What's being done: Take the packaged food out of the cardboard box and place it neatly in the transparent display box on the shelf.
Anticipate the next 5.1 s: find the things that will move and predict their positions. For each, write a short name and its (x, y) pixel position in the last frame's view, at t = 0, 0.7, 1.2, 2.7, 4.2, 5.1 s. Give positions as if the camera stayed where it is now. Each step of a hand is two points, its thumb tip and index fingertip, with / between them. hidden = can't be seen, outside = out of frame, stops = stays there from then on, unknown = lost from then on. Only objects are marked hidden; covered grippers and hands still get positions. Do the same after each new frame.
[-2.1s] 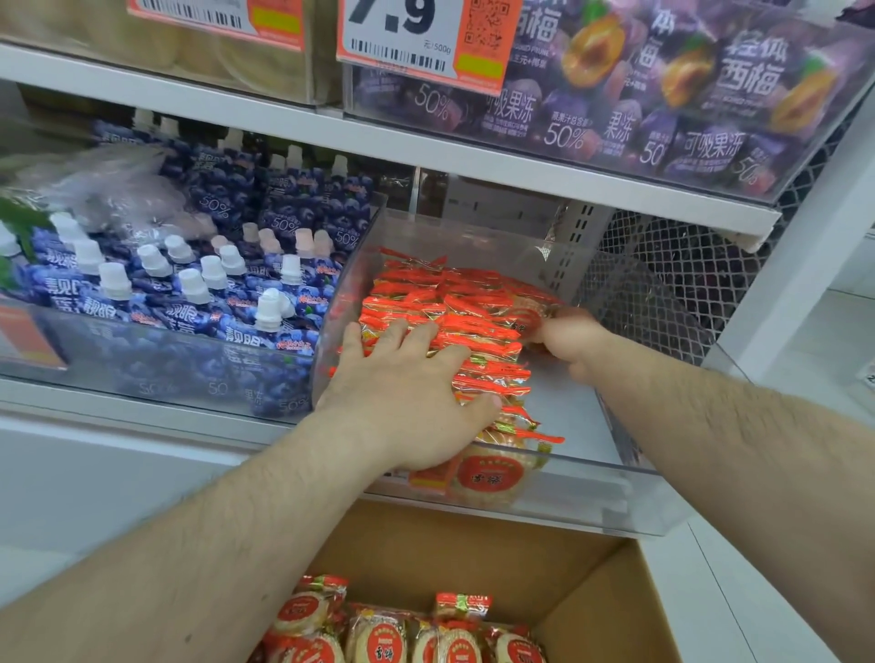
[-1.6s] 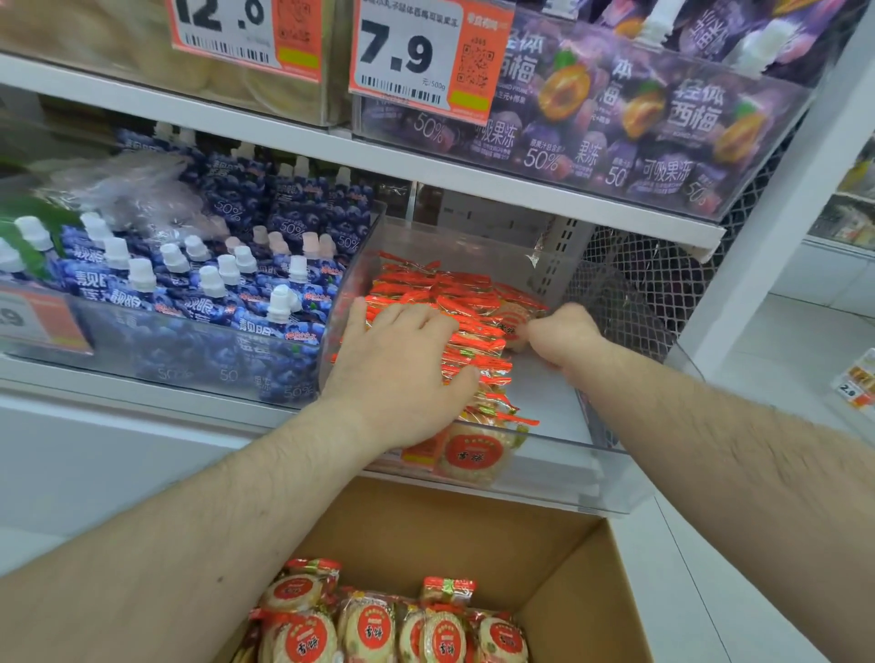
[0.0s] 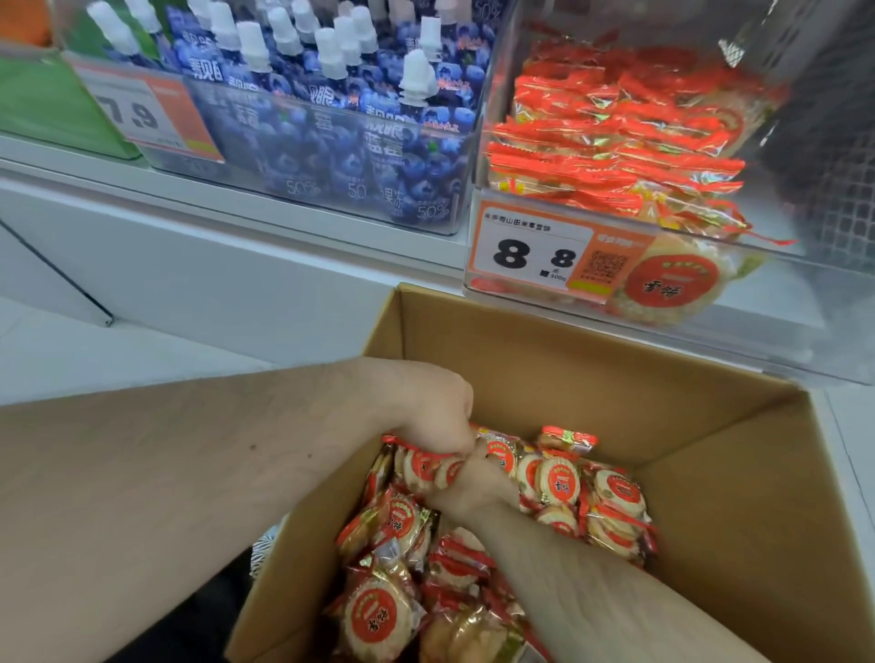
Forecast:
red-wrapped rice cracker packets: (424, 465) (424, 373) (413, 400) (620, 366) (835, 117) (729, 126)
left hand: (464, 439)/(447, 430) (413, 350)/(433, 305) (404, 376)/(436, 332) (572, 351)/(594, 318) (588, 298)/(642, 190) (567, 290)/(624, 205)
right hand: (410, 484)/(472, 454) (491, 385)/(479, 392) (445, 404)/(428, 422) (653, 380)/(644, 367) (830, 134)/(854, 117) (707, 150)/(732, 158)

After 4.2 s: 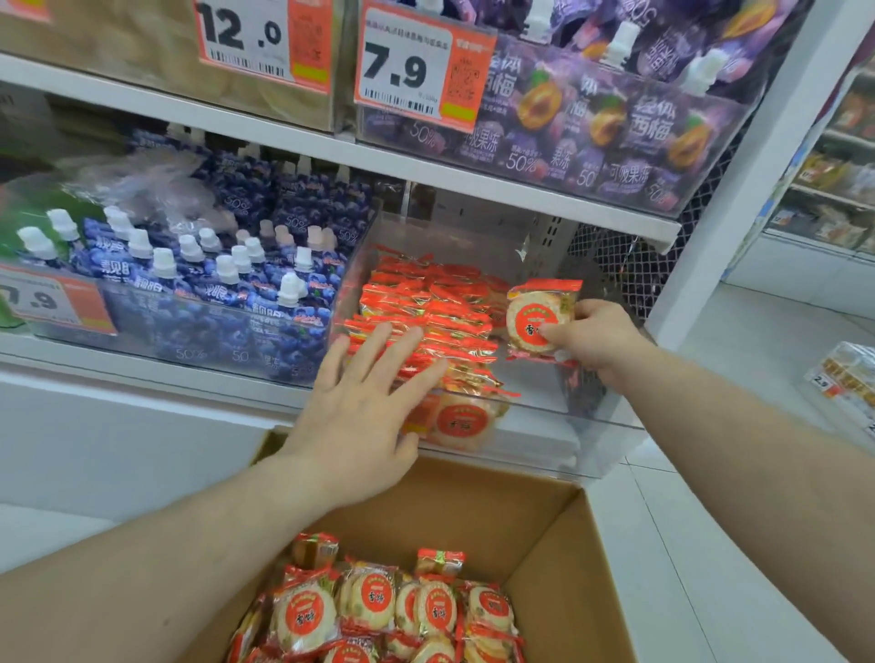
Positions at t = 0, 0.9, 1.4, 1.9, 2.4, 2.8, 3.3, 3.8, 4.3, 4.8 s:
red-wrapped rice cracker packets: (537, 321) (506, 312) (510, 317) (508, 321) stops
red-wrapped rice cracker packets: (304, 614) (304, 614) (304, 614) (304, 614) (304, 614) (297, 610) (329, 532) (317, 548) (345, 535) (428, 512)
left hand: (409, 435)/(435, 365) (396, 430)/(427, 373) (399, 432)/(427, 377) (414, 440)/(440, 397) (342, 547)/(351, 528) (324, 554)/(330, 541) (331, 546)/(320, 526) (315, 552)/(313, 537) (349, 518)/(352, 514) (393, 495)/(412, 503)
right hand: (537, 330)/(547, 320) (496, 324)/(513, 329) (496, 335)/(507, 328) (506, 305)/(513, 286) (393, 573)/(394, 569) (282, 632)/(327, 586) (303, 569)/(342, 507) (353, 582)/(411, 574) (354, 616)/(392, 543) (386, 584)/(454, 490)

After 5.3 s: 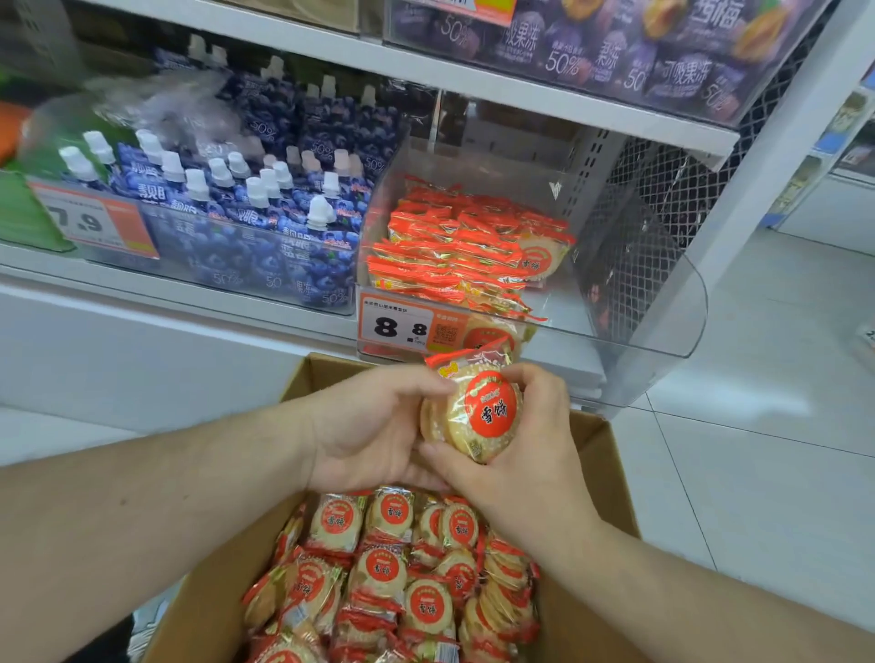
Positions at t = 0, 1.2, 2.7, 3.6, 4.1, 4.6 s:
red-wrapped rice cracker packets: (479, 406) (527, 317) (539, 260) (536, 267) stops
left hand: (466, 388)/(491, 411) (473, 345)/(481, 311) (417, 377)/(455, 298) (442, 376)/(473, 326) (384, 482)/(401, 461) (365, 481)/(373, 473)
right hand: (422, 454)/(495, 370) (520, 345)/(518, 320) (525, 279)/(540, 282) (546, 241)/(544, 242) (428, 498)/(433, 501) (354, 561)/(392, 543)

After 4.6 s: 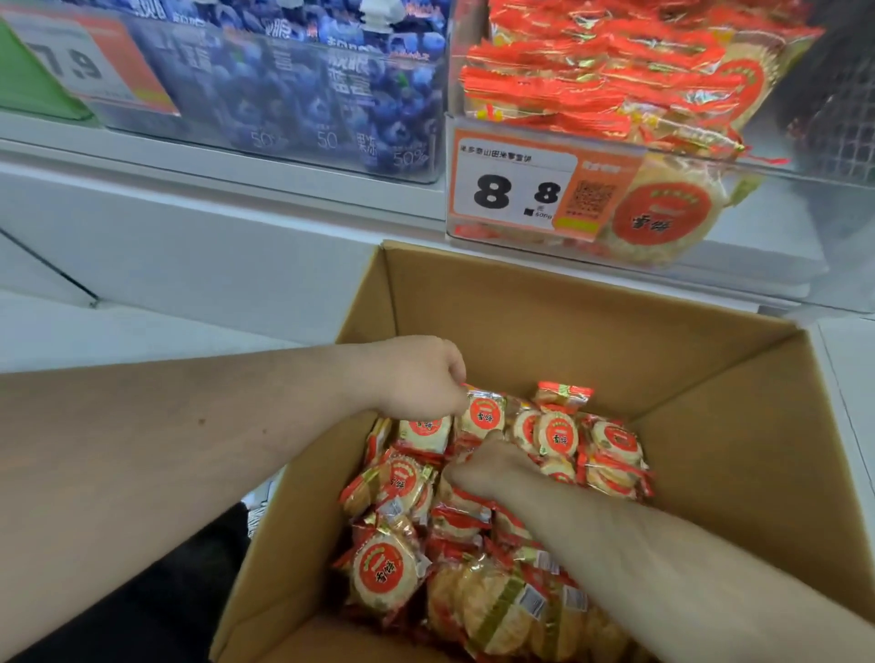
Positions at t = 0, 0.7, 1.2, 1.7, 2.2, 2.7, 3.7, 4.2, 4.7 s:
red-wrapped rice cracker packets: (424, 428) (438, 398) (451, 400) (560, 377) (620, 337) (629, 336) (761, 226) (826, 66) (735, 99)
left hand: (461, 400)/(469, 389) (424, 378)/(439, 341) (445, 392)/(447, 362) (521, 368)/(515, 343) (592, 291)/(606, 283) (633, 370)/(635, 254) (800, 192)/(693, 151) (562, 261)/(653, 105) (539, 273)/(613, 134)
right hand: (446, 469)/(483, 449) (500, 468)/(523, 461) (486, 456)/(537, 436) (566, 429)/(647, 332) (574, 399)/(705, 272) (596, 404)/(713, 247) (802, 232)/(762, 208) (824, 80)/(845, 39) (708, 127)/(727, 116)

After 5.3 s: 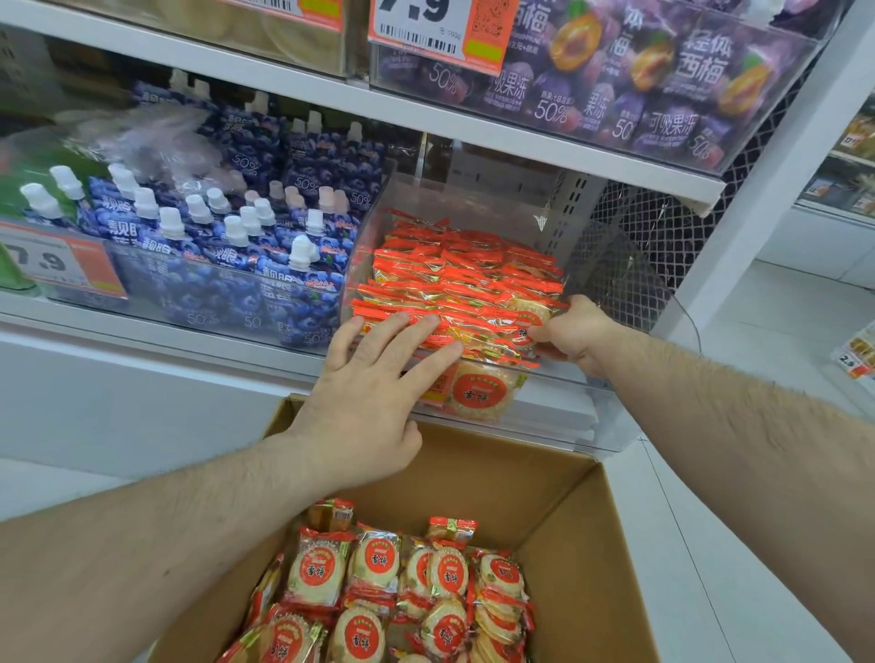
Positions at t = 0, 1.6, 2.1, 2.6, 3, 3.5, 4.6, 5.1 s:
red-wrapped rice cracker packets: (420, 573) hidden (390, 549) (375, 543) (372, 562) (375, 555) (435, 501) (445, 429)
left hand: (402, 426)/(444, 343) (414, 552)/(444, 522) (389, 571)/(392, 556) (357, 534)/(347, 489) (364, 539)/(360, 494) (358, 542)/(398, 505) (429, 505)/(445, 442) (404, 404)/(413, 399)
right hand: (527, 333)/(537, 317) (468, 557)/(479, 550) (456, 543)/(475, 548) (398, 553)/(405, 565) (439, 607)/(486, 599) (453, 513)/(468, 528) (480, 478)/(490, 397) (516, 432)/(525, 454)

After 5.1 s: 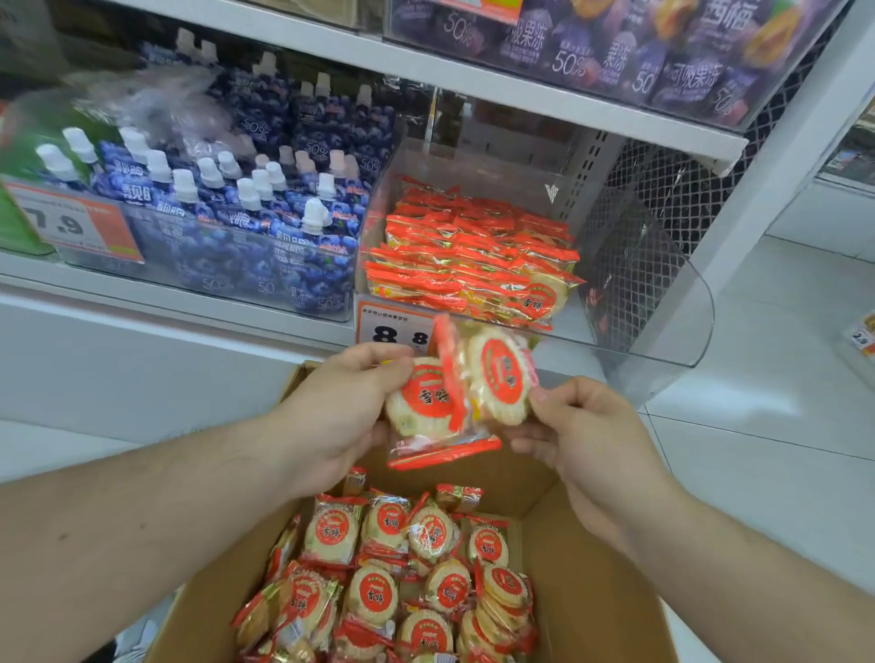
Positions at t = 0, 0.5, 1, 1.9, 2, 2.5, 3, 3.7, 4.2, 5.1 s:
red-wrapped rice cracker packets: (458, 387) (487, 387) (468, 402) (565, 308) (552, 306) (539, 305) (545, 309) stops
red-wrapped rice cracker packet: (432, 535) (432, 535) (432, 535) (432, 535) (432, 535) (432, 535) (432, 535) (431, 525) (389, 562) (359, 496)
red-wrapped rice cracker packet: (388, 519) (388, 519) (388, 519) (388, 519) (388, 519) (388, 519) (388, 519) (388, 519) (388, 519) (419, 515)
left hand: (418, 363)/(427, 359) (482, 434)/(474, 368) (455, 405)/(467, 365) (417, 391)/(449, 299) (415, 391)/(447, 299) (415, 390)/(442, 299) (440, 419)/(472, 345) unknown
right hand: (527, 391)/(537, 411) (481, 434)/(473, 431) (477, 409)/(496, 362) (563, 324)/(569, 307) (548, 323)/(557, 311) (540, 329)/(542, 320) (572, 303)/(604, 278) (429, 552)/(436, 511) (380, 543)/(389, 531) (414, 548)/(437, 499)

